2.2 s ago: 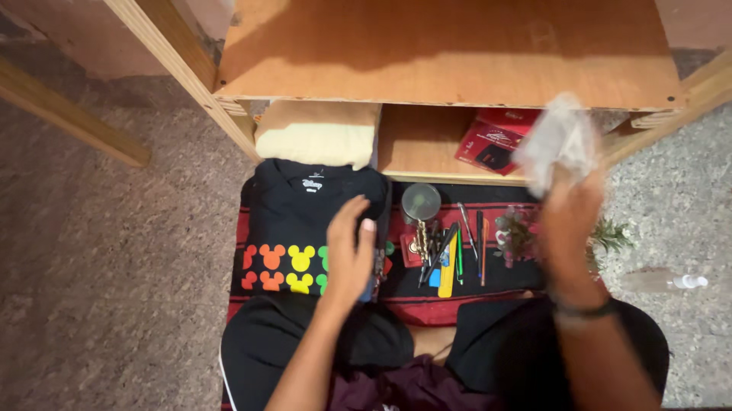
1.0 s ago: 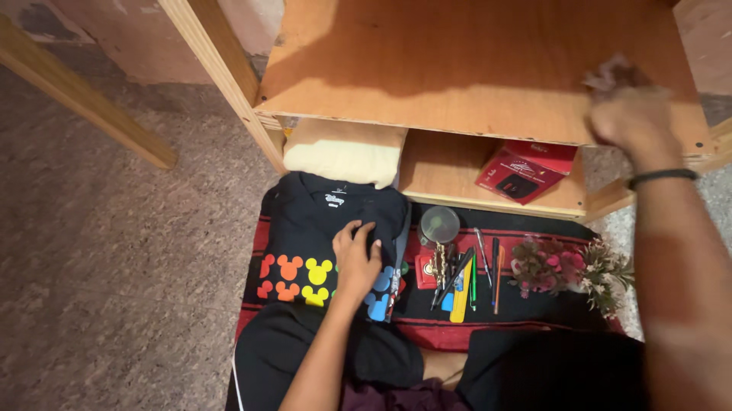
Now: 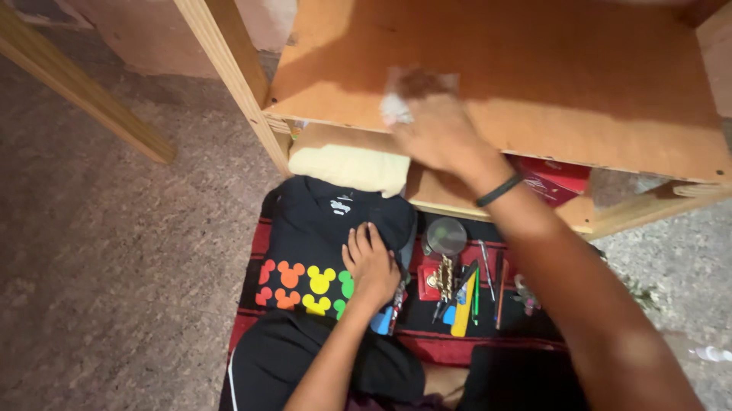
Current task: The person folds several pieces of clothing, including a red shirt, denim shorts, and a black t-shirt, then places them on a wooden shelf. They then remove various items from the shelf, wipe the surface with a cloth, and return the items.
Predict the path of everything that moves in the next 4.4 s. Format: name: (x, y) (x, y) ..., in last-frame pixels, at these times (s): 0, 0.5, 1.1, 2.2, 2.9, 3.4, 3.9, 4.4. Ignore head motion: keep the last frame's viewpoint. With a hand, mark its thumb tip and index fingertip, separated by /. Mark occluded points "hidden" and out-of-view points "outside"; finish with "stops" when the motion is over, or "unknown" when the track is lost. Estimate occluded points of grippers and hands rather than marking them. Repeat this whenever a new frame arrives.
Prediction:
white wiping cloth: (414, 95) (330, 10) hidden (621, 133) (296, 98) (395, 76) (654, 108) (537, 125)
left hand: (392, 255)/(369, 225) (393, 256)/(371, 223) (393, 255)/(370, 222) (392, 253)/(369, 220) (410, 263)/(381, 224) (393, 252)/(373, 221) stops
right hand: (392, 118)/(405, 83) (318, 24)/outside outside (570, 134)/(628, 110) (259, 130)/(278, 87) (382, 99)/(382, 94) (637, 115)/(651, 87) (516, 143)/(530, 113)

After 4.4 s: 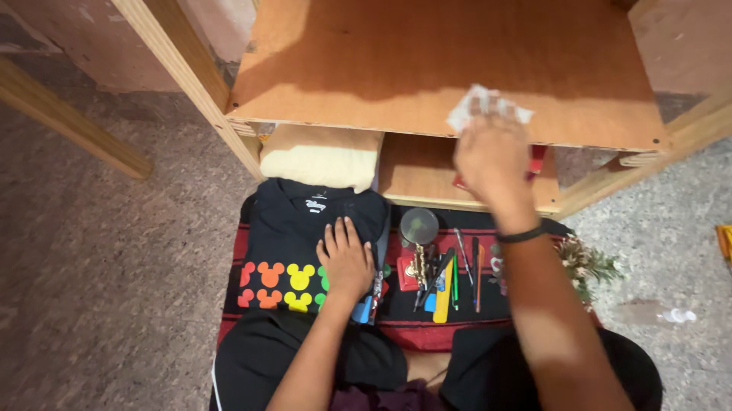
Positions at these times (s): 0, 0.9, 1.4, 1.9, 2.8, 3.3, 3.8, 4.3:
white wiping cloth: (485, 110) (289, 73) (273, 15) (303, 1) (507, 27) (621, 42) (600, 79) (573, 104)
right hand: (467, 128)/(478, 100) (278, 89)/(272, 58) (260, 30)/(258, 2) (305, 4)/(314, 1) (569, 27)/(576, 18) (605, 62)/(614, 49) (591, 90)/(598, 76) (551, 117)/(567, 84)

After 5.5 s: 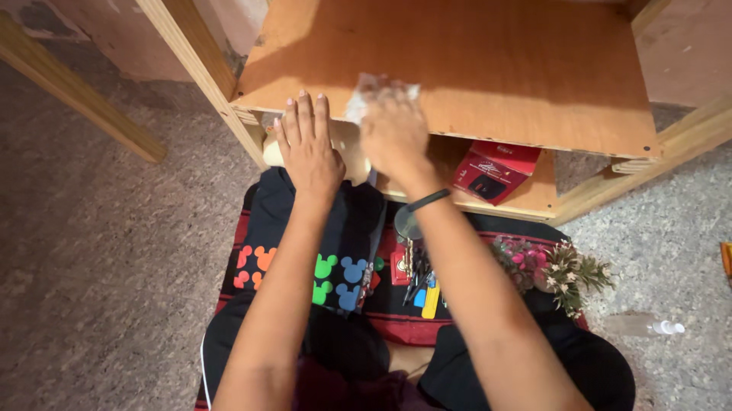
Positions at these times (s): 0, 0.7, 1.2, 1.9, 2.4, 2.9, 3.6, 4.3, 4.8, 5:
white wiping cloth: (380, 97) (615, 118) (486, 98) (262, 52) (404, 11) (608, 29) (374, 78) (619, 108) (377, 95) (362, 97)
left hand: (324, 143)/(317, 96) (328, 136)/(320, 98) (329, 133)/(320, 96) (350, 128)/(329, 104) (331, 133)/(326, 105) stops
right hand: (368, 119)/(372, 89) (596, 127)/(616, 101) (464, 115)/(476, 95) (251, 69)/(246, 41) (396, 29)/(400, 6) (575, 51)/(586, 36) (365, 102)/(365, 87) (594, 109)/(624, 102) (364, 114)/(369, 79) (350, 108)/(354, 73)

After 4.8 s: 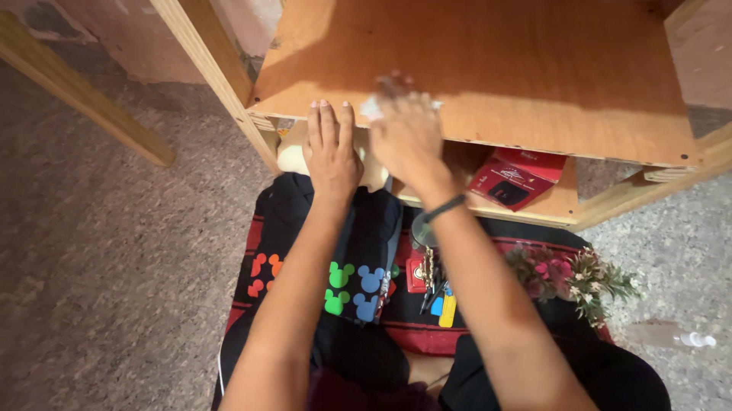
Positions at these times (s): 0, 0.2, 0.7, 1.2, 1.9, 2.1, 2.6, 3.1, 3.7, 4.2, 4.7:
white wiping cloth: (395, 102) (379, 103) (629, 91) (580, 106) (426, 95) (536, 80) (567, 98) (340, 88) (282, 51) (465, 9) (619, 41)
left hand: (345, 139)/(343, 104) (345, 140)/(342, 105) (345, 148)/(341, 105) (346, 148)/(340, 108) (349, 149)/(344, 107) (348, 151)/(341, 105) (362, 153)/(344, 110) (374, 156)/(359, 121) (378, 142)/(362, 118) (364, 141)/(360, 118) (361, 140)/(358, 117)
right hand: (382, 121)/(386, 85) (367, 115)/(371, 78) (610, 100)/(615, 84) (554, 122)/(561, 130) (413, 112)/(417, 102) (515, 100)/(512, 95) (543, 108)/(543, 115) (332, 105)/(323, 86) (279, 66)/(270, 45) (450, 22)/(452, 10) (595, 43)/(605, 27)

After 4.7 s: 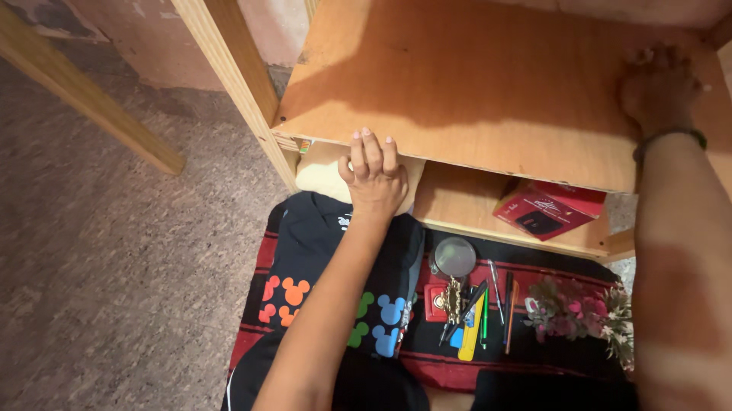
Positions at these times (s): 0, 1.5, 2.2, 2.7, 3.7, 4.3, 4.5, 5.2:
white wiping cloth: (660, 62) (717, 137) (482, 141) (440, 124) (714, 125) (492, 125) (397, 107) (313, 48)
left hand: (388, 159)/(388, 137) (383, 161)/(380, 131) (386, 159)/(384, 125) (386, 165)/(384, 127) (384, 167)/(384, 129) (393, 167)/(390, 133) (402, 165)/(385, 136) (394, 159)/(382, 141)
right hand: (635, 63)/(644, 47) (687, 147)/(697, 137) (453, 164)/(476, 120) (420, 142)/(426, 109) (694, 120)/(712, 104) (480, 148)/(474, 112) (386, 126)/(378, 98) (291, 61)/(296, 31)

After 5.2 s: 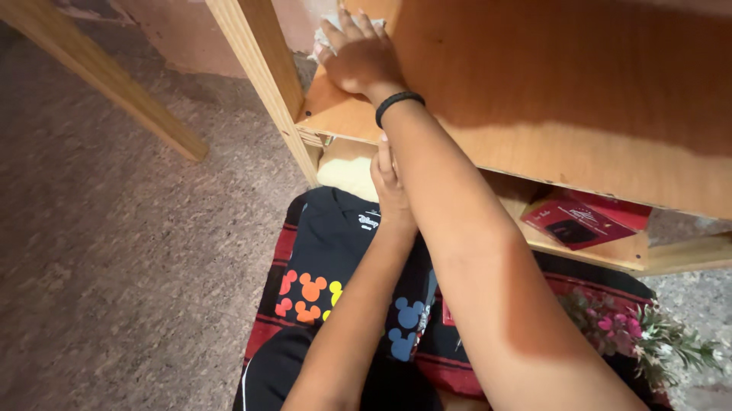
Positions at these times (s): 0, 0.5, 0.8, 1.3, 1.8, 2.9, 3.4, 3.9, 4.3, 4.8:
white wiping cloth: (343, 35) (583, 39) (720, 41) (663, 81) (462, 116) outside outside stops
right hand: (320, 49)/(326, 18) (525, 25)/(536, 6) (687, 51)/(704, 34) (648, 84)/(651, 73) (440, 137)/(443, 90) (714, 137)/outside stops

